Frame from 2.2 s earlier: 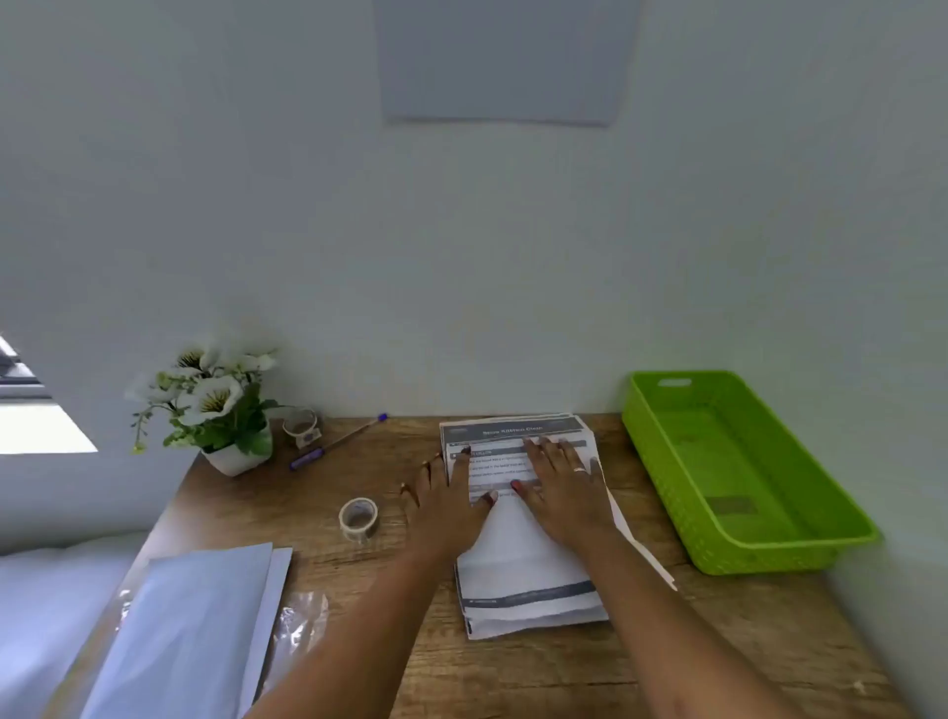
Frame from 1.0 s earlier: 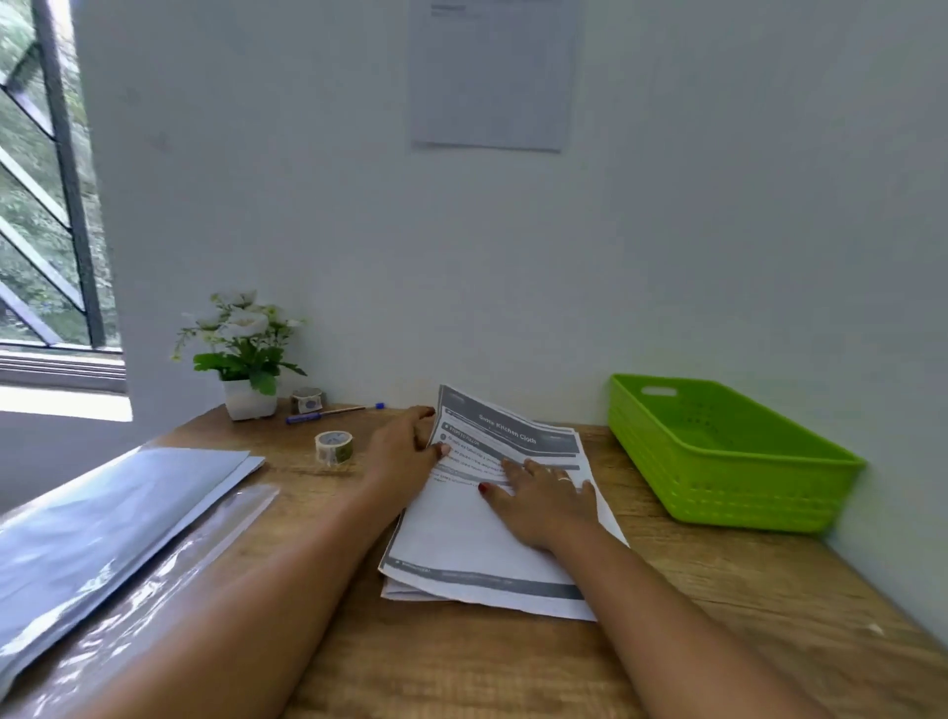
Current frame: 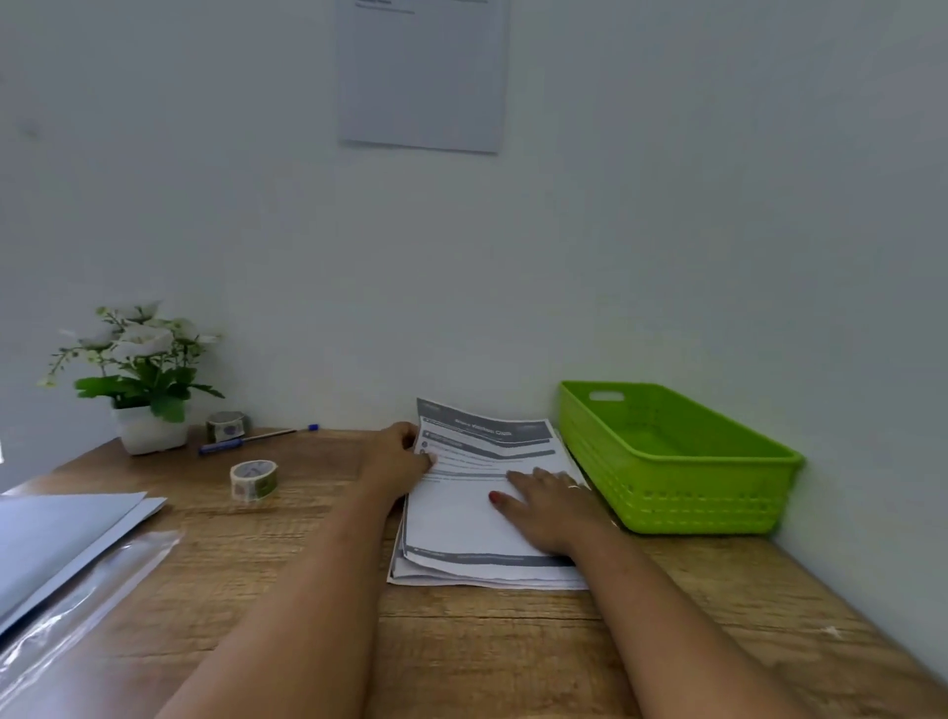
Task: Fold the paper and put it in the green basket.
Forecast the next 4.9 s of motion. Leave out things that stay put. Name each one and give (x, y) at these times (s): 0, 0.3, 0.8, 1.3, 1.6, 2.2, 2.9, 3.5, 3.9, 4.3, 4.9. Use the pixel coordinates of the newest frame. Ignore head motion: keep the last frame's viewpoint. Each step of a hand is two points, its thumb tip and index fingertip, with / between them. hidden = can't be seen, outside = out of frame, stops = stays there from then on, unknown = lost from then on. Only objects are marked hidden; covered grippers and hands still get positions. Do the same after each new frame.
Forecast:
printed paper sheet: (489, 485) (496, 484) (494, 464) (422, 447) (409, 465) (452, 523) (453, 549) (466, 555) (477, 556) (464, 562) (463, 597)
left hand: (433, 457)/(426, 443) (440, 454)/(430, 457) (426, 427)/(430, 432) (336, 420)/(339, 418) (320, 429)/(325, 431) (356, 459)/(367, 449) (367, 443)/(350, 410) (348, 425)/(349, 394) (419, 469)/(410, 439) (411, 451)/(421, 458) (434, 442)/(441, 452)
right hand: (490, 494)/(507, 467) (504, 492)/(517, 469) (494, 487)/(507, 460) (486, 462)/(505, 427) (489, 474)/(521, 448) (523, 440)/(527, 417) (511, 485)/(508, 421) (521, 472)/(517, 419) (531, 454)/(529, 431) (485, 491)/(488, 458) (466, 447)/(466, 454)

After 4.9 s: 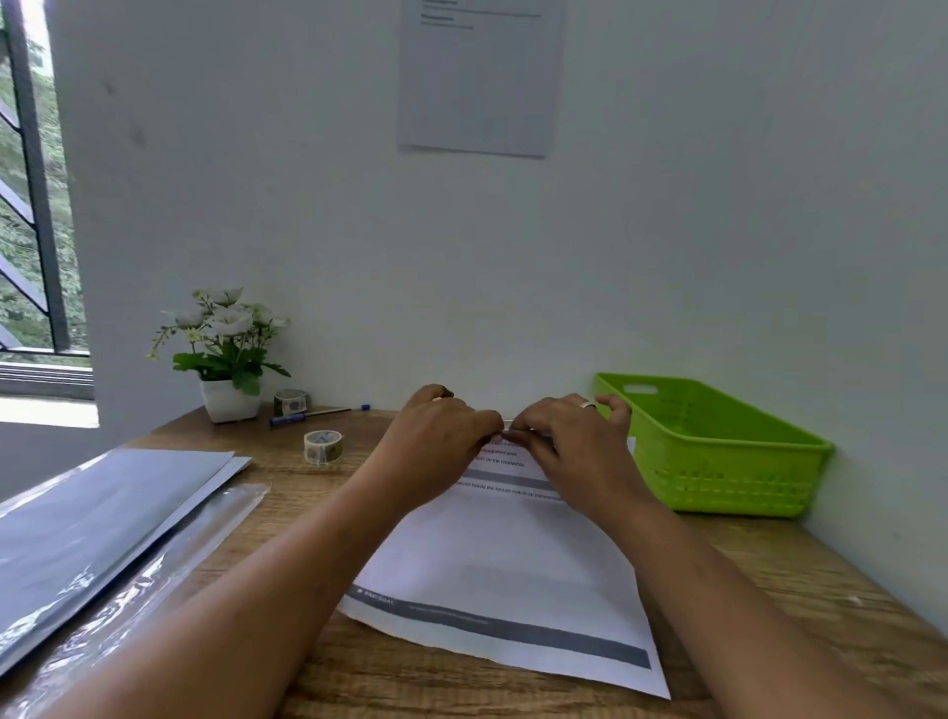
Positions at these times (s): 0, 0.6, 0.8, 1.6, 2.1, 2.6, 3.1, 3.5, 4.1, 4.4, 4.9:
printed paper sheet: (511, 551) (532, 506) (527, 502) (506, 533) (495, 524) (471, 518) (487, 504) (486, 504) (481, 520) (490, 527) (491, 519)
white envelope: (92, 526) (92, 526) (92, 526) (92, 526) (92, 526) (92, 526) (92, 526) (92, 526) (92, 526) (92, 526) (136, 539)
left hand: (488, 416)/(493, 426) (459, 423)/(480, 419) (444, 422)/(469, 418) (498, 514)/(506, 478) (453, 504)/(455, 471) (445, 508)/(448, 473) (416, 442)/(427, 457) (475, 485)/(491, 458) (445, 490)/(446, 463) (419, 493)/(415, 469) (201, 446)/(171, 444)
right hand: (517, 420)/(515, 428) (621, 403)/(605, 402) (626, 406)/(605, 399) (562, 477)/(531, 472) (523, 504)/(529, 485) (483, 574)/(467, 503) (523, 504)/(518, 462) (489, 512)/(481, 444) (508, 516)/(512, 480) (550, 522)/(564, 492) (259, 498)/(252, 484)

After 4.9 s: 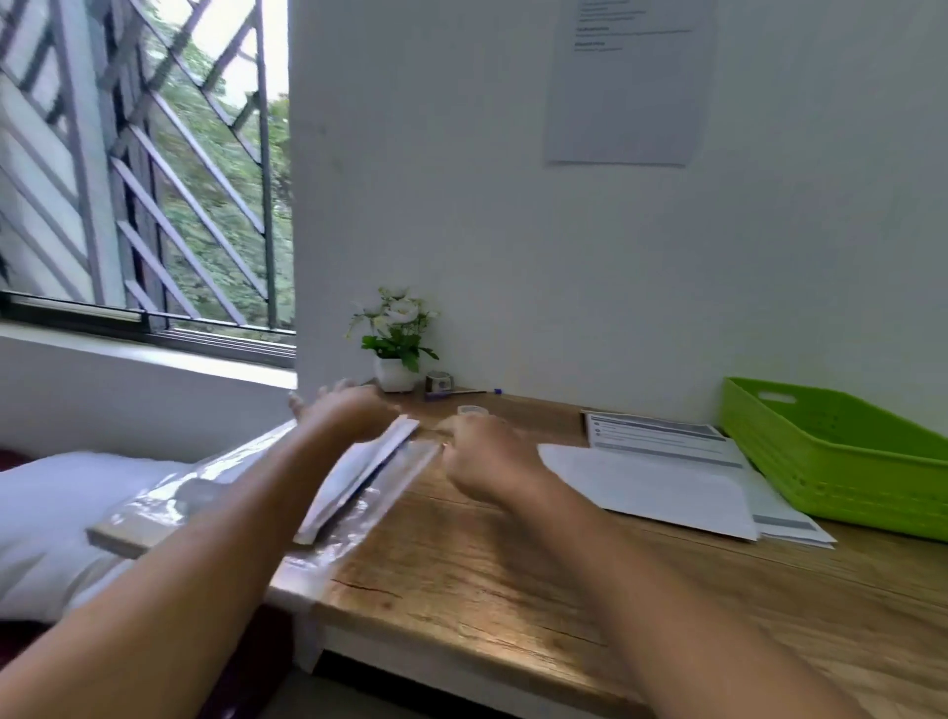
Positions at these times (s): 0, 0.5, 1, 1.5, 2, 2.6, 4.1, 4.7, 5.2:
printed paper sheet: (649, 488) (649, 488) (649, 488) (649, 488) (649, 488) (646, 492) (680, 457) (651, 457) (634, 452)
white envelope: (344, 471) (329, 464) (345, 422) (450, 327) (568, 398) (541, 403) (522, 421) (542, 416) (556, 416)
left hand: (405, 406)/(378, 403) (325, 455)/(280, 395) (314, 383)/(303, 363) (425, 328)/(410, 298) (564, 467)/(565, 403) (546, 485)/(530, 391) (538, 419)/(525, 428) (540, 414)/(542, 417) (551, 415)/(554, 424)
right hand: (454, 447)/(444, 438) (327, 472)/(361, 453) (334, 444)/(371, 409) (483, 408)/(508, 345) (596, 463)/(604, 389) (615, 489)/(625, 449) (637, 436)/(613, 438) (619, 446)/(596, 449) (611, 435)/(621, 440)

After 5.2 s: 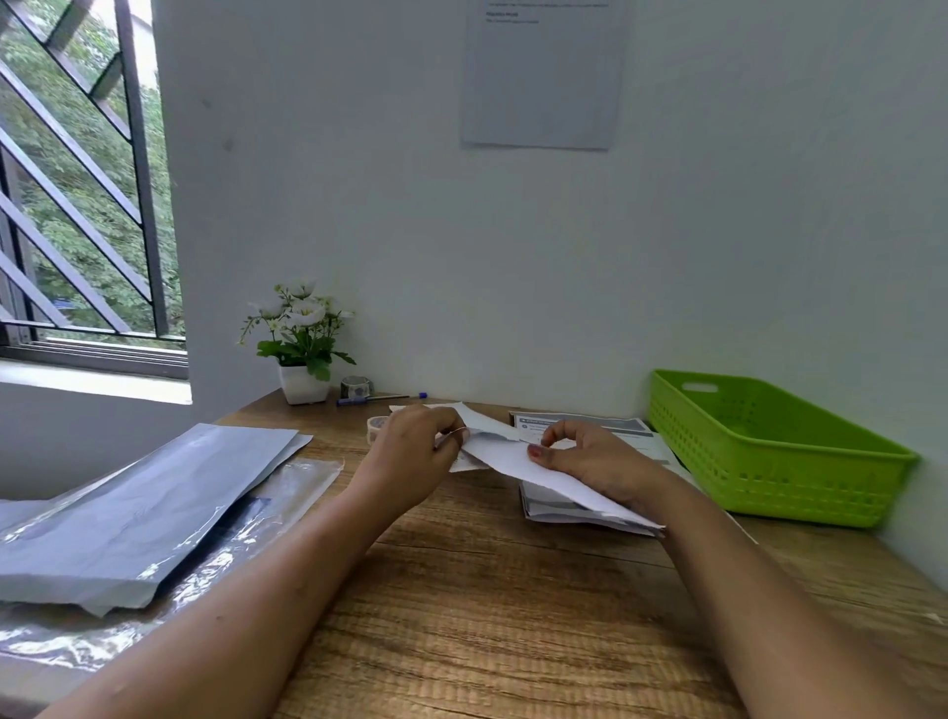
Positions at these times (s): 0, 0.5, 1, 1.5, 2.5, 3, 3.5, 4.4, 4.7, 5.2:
printed paper sheet: (541, 468) (499, 462) (493, 467) (506, 441) (504, 451) hidden hidden hidden hidden hidden
white envelope: (471, 422) (471, 415) (470, 414) (482, 421) (499, 431) (504, 452) (502, 456) (486, 441) (484, 430) (473, 431)
left hand: (460, 425)/(465, 434) (451, 413)/(451, 426) (452, 412)/(455, 422) (470, 415)/(472, 428) (491, 427)/(491, 437) (500, 433)/(500, 441) (502, 430)/(504, 433) (469, 434)/(468, 451) (493, 445)/(474, 459) (472, 438)/(468, 458)
right hand: (524, 444)/(536, 449) (542, 479)/(538, 455) (552, 523)/(517, 487) (534, 463)/(526, 448) (518, 456)/(531, 435) (522, 433)/(519, 438) (535, 434)/(520, 429) (503, 504)/(503, 454) (525, 440)/(529, 460) (492, 460)/(479, 440)

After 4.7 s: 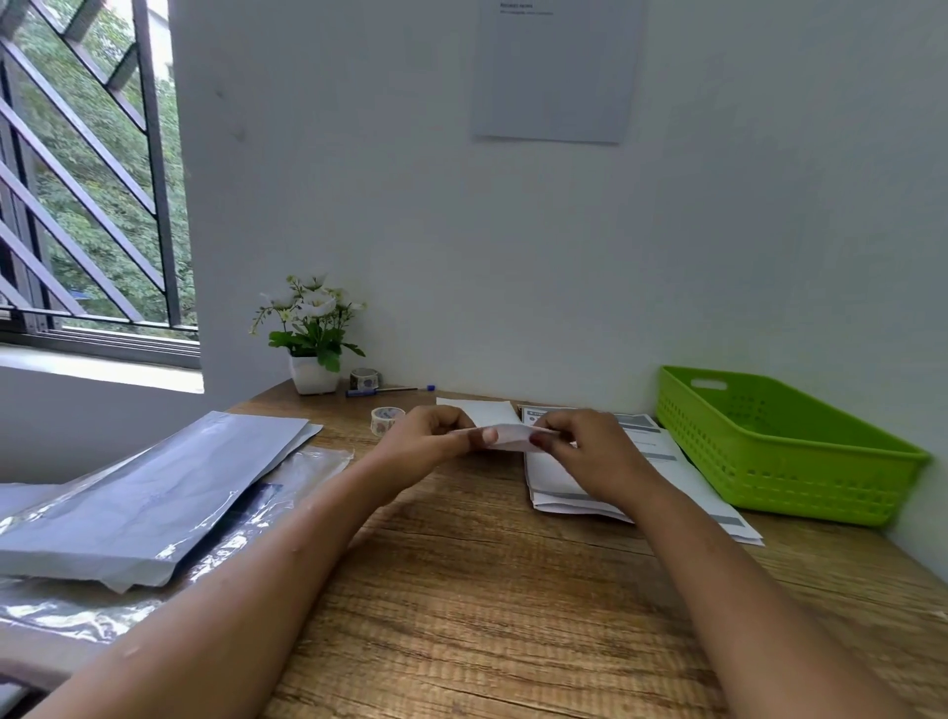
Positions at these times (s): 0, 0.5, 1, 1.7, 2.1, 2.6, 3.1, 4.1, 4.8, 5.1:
white envelope: (492, 421) (481, 422) (480, 429) (504, 414) (502, 407) (481, 384) (430, 328) (508, 498) (524, 500) (511, 497)
left hand: (502, 436)/(482, 450) (480, 430)/(476, 449) (472, 425)/(465, 452) (478, 398)/(480, 396) (454, 401)/(467, 394) (443, 371)/(457, 362) (300, 301)/(291, 289) (406, 469)/(408, 411) (476, 453)/(473, 429) (393, 426)/(380, 411)
right hand: (533, 432)/(537, 452) (500, 451)/(487, 431) (509, 441)/(499, 433) (532, 402)/(532, 403) (532, 394)/(549, 408) (533, 393)/(541, 362) (518, 441)/(549, 399) (610, 508)/(612, 469) (610, 474)/(589, 443) (635, 472)/(613, 461)

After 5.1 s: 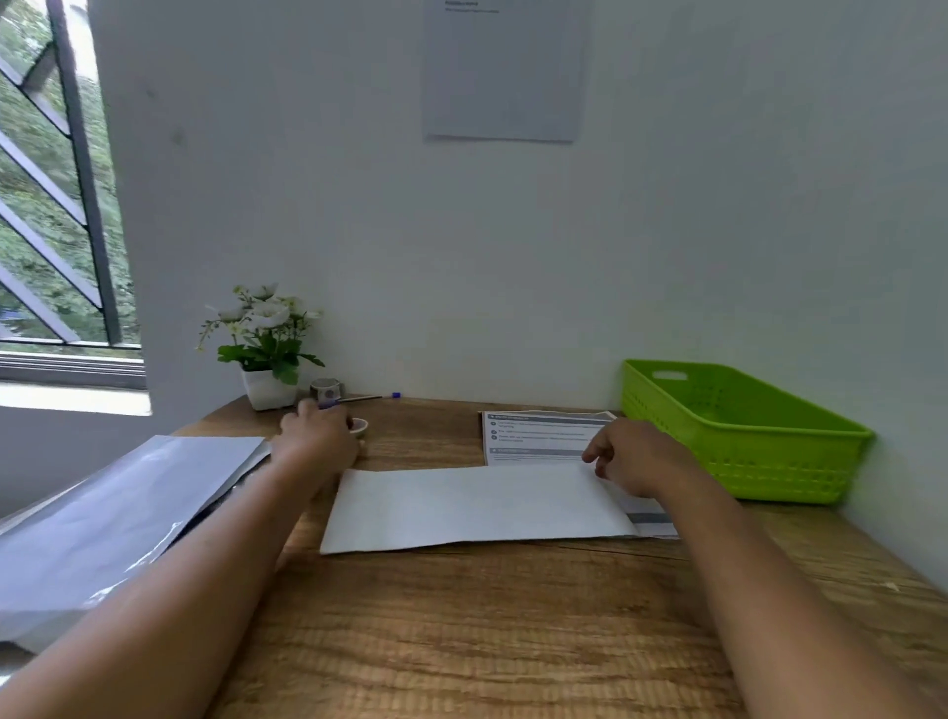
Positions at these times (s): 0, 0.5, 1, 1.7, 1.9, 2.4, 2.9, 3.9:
small roll of stickers: (355, 431) (441, 410) (474, 416) (479, 415) (485, 417) (480, 414) (486, 425) (483, 424)
left hand: (354, 439)/(341, 424) (463, 428)/(447, 433) (488, 448)/(480, 439) (488, 433)/(476, 429) (493, 430)/(479, 428) (486, 429)/(476, 428) (493, 445)/(485, 436) (491, 437)/(485, 434)
right hand: (603, 469)/(580, 459) (546, 442)/(545, 422) (492, 432)/(486, 406) (507, 408)/(497, 396) (516, 406)/(498, 390) (508, 401)/(492, 395) (517, 401)/(508, 407) (519, 395)/(512, 403)

